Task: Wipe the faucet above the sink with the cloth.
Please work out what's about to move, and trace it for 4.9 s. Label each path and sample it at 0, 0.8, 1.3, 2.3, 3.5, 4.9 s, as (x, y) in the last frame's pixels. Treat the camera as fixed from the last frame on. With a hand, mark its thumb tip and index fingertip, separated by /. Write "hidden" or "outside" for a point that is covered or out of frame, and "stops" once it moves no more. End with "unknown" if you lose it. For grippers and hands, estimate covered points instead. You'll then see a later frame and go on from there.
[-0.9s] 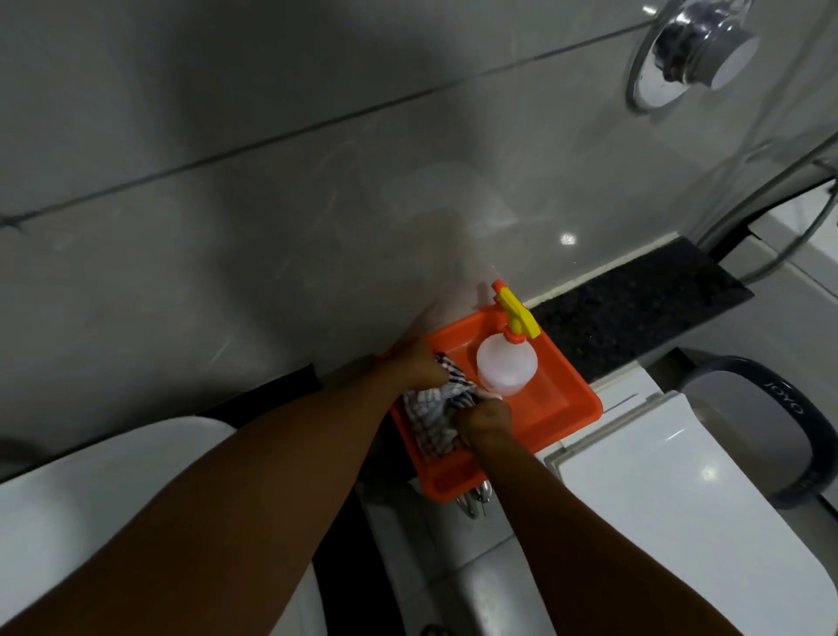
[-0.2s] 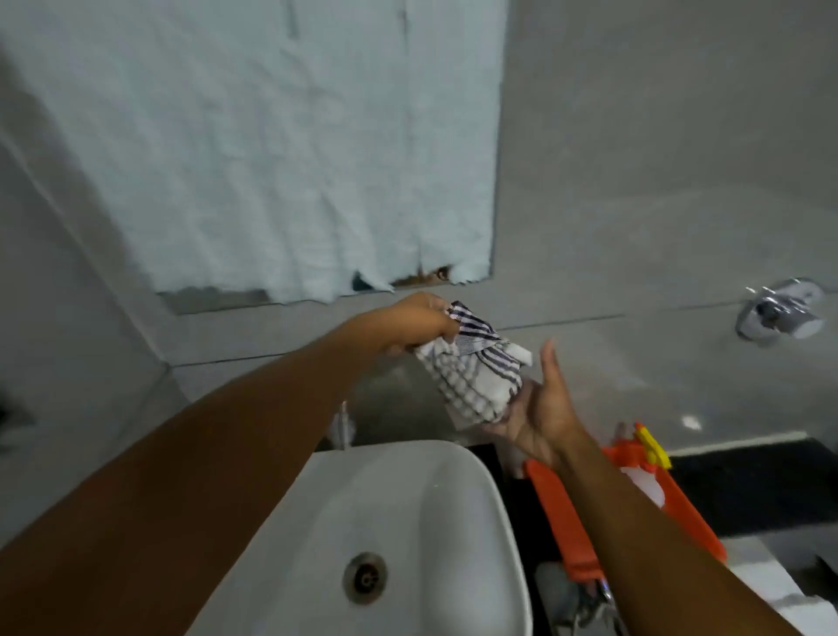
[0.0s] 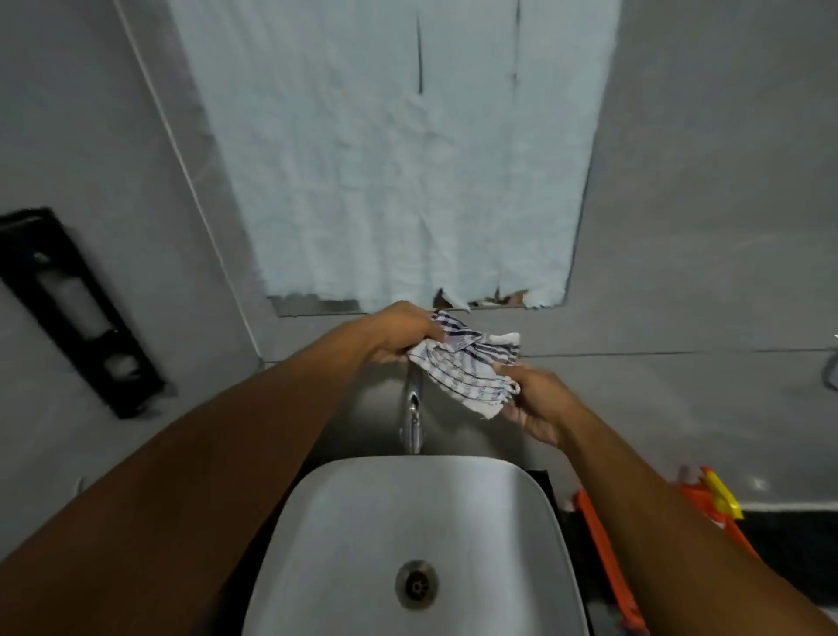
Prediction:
black and white checkered cloth: (466, 363) (433, 373) (434, 376) (413, 440) (414, 420) (416, 488)
left hand: (442, 348)/(439, 347) (423, 365)/(417, 369) (428, 362)/(427, 371) (396, 432)/(424, 420) (391, 373)/(423, 397) (401, 451)/(430, 452)
right hand: (490, 369)/(479, 369) (489, 367)/(484, 335) (481, 377)/(478, 334) (481, 377)/(479, 335) (484, 374)/(481, 334) (433, 482)/(433, 486)

